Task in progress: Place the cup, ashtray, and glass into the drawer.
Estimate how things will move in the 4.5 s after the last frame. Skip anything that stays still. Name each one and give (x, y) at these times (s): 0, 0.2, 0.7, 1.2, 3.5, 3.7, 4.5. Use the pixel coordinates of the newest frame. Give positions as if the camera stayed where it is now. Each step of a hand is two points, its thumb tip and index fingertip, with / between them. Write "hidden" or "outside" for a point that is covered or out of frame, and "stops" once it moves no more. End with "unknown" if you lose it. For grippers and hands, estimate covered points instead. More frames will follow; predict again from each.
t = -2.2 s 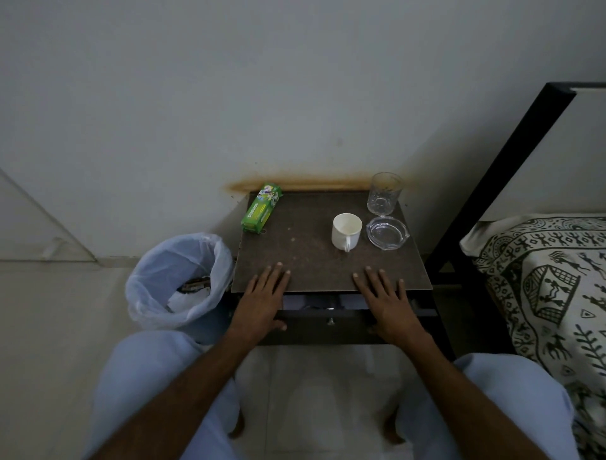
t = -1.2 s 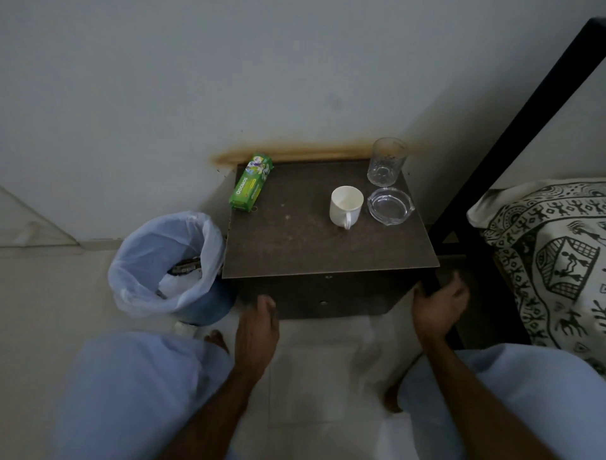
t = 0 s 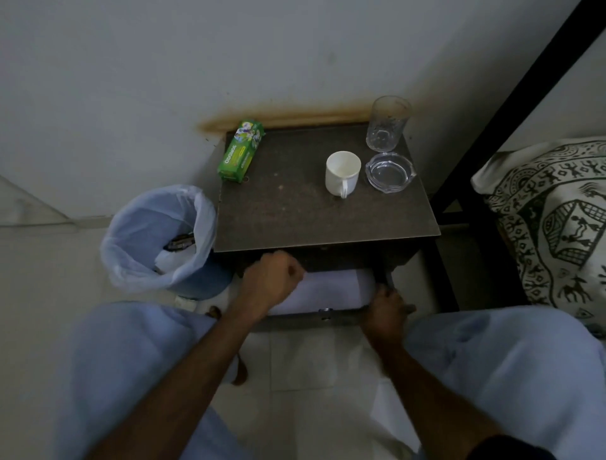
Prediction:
lower dark drawer with white lining: (320, 299) (320, 298) (322, 312) (318, 310) stops
white cup: (342, 174) (342, 174) (342, 174) (342, 174) hidden (280, 321) (280, 321)
clear glass ashtray: (390, 172) (390, 172) (390, 172) (390, 172) (390, 172) (390, 172) (357, 193)
left hand: (298, 274)/(298, 270) (292, 238)/(308, 204) (284, 241)/(303, 211) (286, 238)/(302, 210) unknown
right hand: (370, 306)/(383, 290) (330, 335)/(319, 303) (343, 384)/(335, 371) (312, 305)/(311, 299) unknown

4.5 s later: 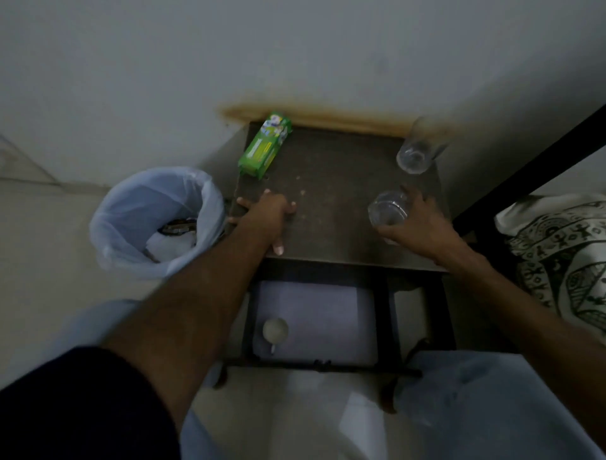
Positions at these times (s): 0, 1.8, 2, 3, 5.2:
lower dark drawer with white lining: (317, 325) (317, 325) (317, 325) (317, 325) (322, 301)
clear glass ashtray: (390, 212) (314, 329) (323, 331) stops
clear drinking glass: (421, 146) (421, 146) (421, 146) (386, 241) (360, 295)
right hand: (373, 226)/(403, 186) (304, 332)/(319, 308) (332, 283)/(336, 285) (383, 246)/(404, 206) (346, 309)/(331, 303)

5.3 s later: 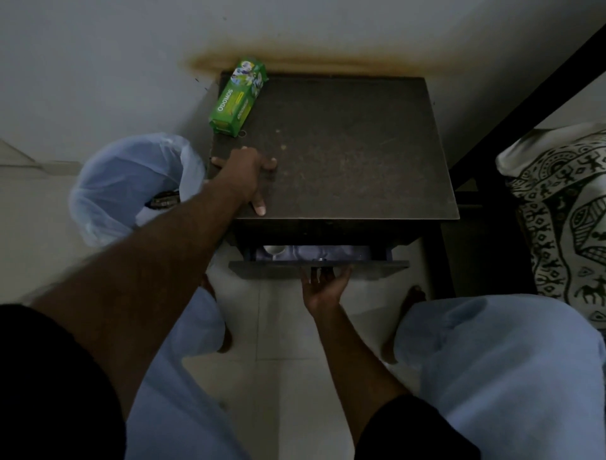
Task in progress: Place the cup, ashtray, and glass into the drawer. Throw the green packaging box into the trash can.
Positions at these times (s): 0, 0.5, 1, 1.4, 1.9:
green packaging box: (239, 98) (239, 98) (239, 98) (235, 95) (121, 168)

